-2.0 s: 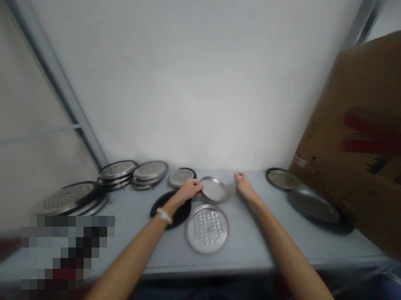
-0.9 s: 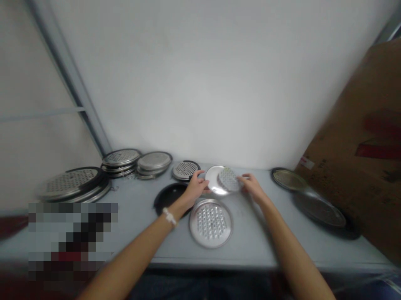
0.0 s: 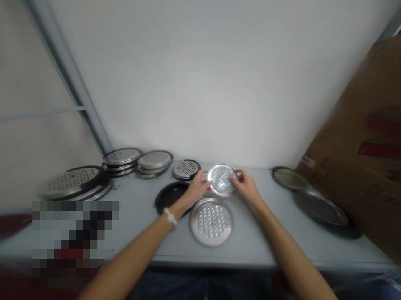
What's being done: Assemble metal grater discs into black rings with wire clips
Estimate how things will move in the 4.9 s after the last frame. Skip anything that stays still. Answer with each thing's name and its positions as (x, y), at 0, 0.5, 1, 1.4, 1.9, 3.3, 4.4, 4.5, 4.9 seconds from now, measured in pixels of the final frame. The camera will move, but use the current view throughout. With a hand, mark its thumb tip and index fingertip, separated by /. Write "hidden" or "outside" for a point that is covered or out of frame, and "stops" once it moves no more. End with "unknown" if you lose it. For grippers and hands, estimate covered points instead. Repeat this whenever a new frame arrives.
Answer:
small round steel rim dish: (222, 180) (223, 179) (221, 180) (220, 179) (220, 177) (224, 179) (222, 194) (220, 197) (218, 199)
small perforated grater disc: (223, 179) (223, 178) (222, 180) (221, 179) (220, 177) (224, 179) (222, 195) (220, 198) (218, 200)
left hand: (214, 182)/(210, 173) (213, 182)/(210, 172) (214, 187)/(213, 177) (216, 188)/(215, 178) (217, 188)/(215, 176) (221, 190)/(218, 176) (215, 181)/(214, 175) (215, 181)/(217, 180) (216, 184)/(220, 183)
right hand: (230, 177)/(232, 174) (232, 176)/(233, 172) (230, 178)/(231, 172) (229, 178)/(230, 168) (225, 184)/(227, 165) (235, 172)/(233, 173) (228, 180)/(226, 175) (226, 183)/(223, 178) (223, 183)/(220, 180)

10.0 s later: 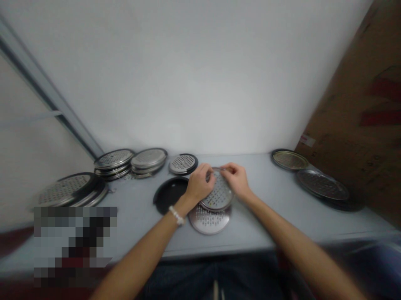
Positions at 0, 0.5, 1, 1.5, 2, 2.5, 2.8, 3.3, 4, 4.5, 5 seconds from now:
small round steel rim dish: (216, 190) (216, 186) (216, 187) (215, 188) (215, 188) (216, 188) (216, 184) (219, 174) stops
small perforated grater disc: (216, 191) (217, 187) (217, 187) (216, 189) (217, 189) (217, 189) (218, 185) (219, 174) stops
left hand: (211, 174)/(213, 175) (209, 171)/(216, 170) (209, 175)/(218, 170) (212, 173)/(216, 171) (212, 173)/(216, 174) (212, 174)/(216, 175) (217, 174)/(220, 169) (212, 171)/(210, 163) (215, 177)/(212, 167) stops
right hand: (222, 172)/(220, 171) (224, 169)/(223, 169) (223, 169)/(222, 169) (221, 170)/(220, 170) (223, 171)/(220, 170) (223, 171)/(220, 170) (225, 168)/(223, 168) (232, 162)/(232, 162) (232, 162)/(233, 162) (232, 163)/(233, 162) (227, 166)/(232, 161)

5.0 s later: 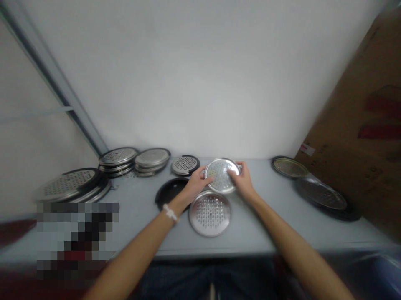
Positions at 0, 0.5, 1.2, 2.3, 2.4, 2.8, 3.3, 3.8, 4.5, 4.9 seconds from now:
small round steel rim dish: (222, 176) (223, 175) (228, 181) (227, 182) (227, 182) (227, 182) (227, 181) (226, 181) (220, 185) (220, 185)
small perforated grater disc: (222, 176) (223, 175) (228, 181) (227, 182) (227, 182) (227, 182) (227, 181) (226, 181) (220, 185) (220, 185)
large steel grater disc: (210, 214) (210, 214) (210, 214) (218, 220) stops
left hand: (216, 178)/(213, 169) (216, 178)/(213, 169) (208, 192)/(207, 192) (195, 192)/(197, 192) (197, 197)/(196, 196) (196, 199)/(194, 197) (194, 198)/(192, 197) (192, 199)/(191, 197) (208, 182)/(208, 182) (207, 182)/(207, 182)
right hand: (229, 170)/(234, 164) (229, 169)/(234, 164) (235, 175)/(237, 172) (233, 177)/(236, 172) (233, 177)/(236, 173) (233, 177)/(235, 175) (234, 176)/(236, 175) (234, 176)/(237, 175) (227, 181)/(230, 172) (226, 181)/(229, 173)

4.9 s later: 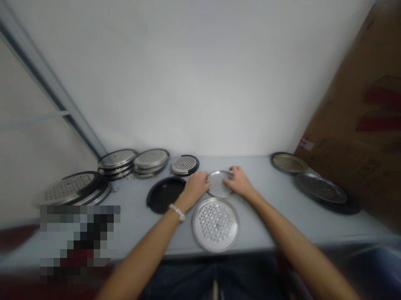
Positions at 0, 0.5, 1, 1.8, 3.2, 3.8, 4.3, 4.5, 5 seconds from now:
left hand: (207, 181)/(207, 181) (207, 181)/(206, 181) (208, 181)/(207, 181) (199, 185)/(199, 186) (184, 209)/(189, 209) (178, 217)/(185, 215) (181, 211)/(187, 210) (187, 204)/(192, 205) (196, 199)/(196, 201)
right hand: (226, 179)/(229, 171) (226, 179)/(228, 171) (225, 180)/(228, 172) (226, 178)/(229, 172) (229, 170)/(232, 170) (235, 166)/(235, 167) (234, 167)/(234, 168) (230, 174)/(229, 174) (248, 204)/(243, 203)

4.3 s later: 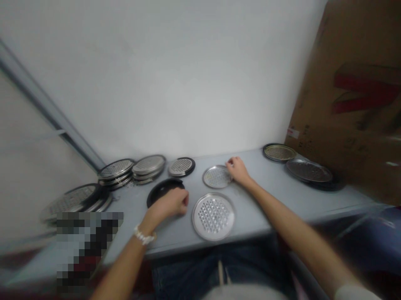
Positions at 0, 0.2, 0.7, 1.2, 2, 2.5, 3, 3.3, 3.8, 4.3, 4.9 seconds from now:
small wire clip: hidden hidden (195, 197) (198, 194) (215, 197) (213, 198) (212, 198) (211, 197) (210, 197) (213, 193) (214, 197)
left hand: (181, 210)/(186, 208) (185, 202)/(190, 203) (193, 196)/(193, 198) (199, 195)/(202, 192) (218, 205)/(218, 196) (216, 203)/(212, 202) (216, 201)/(208, 202) (211, 197)/(208, 199) (211, 198)/(209, 202) (211, 200)/(214, 197) (212, 202)/(216, 202)
right hand: (227, 163)/(227, 164) (224, 170)/(223, 170) (243, 195)/(238, 195) (244, 197)/(239, 195) (214, 198)/(219, 202) (212, 202)/(214, 204) (210, 201)/(214, 199) (213, 199)/(214, 200) (210, 198)/(210, 201) (213, 193)/(216, 197) (214, 195)/(215, 197)

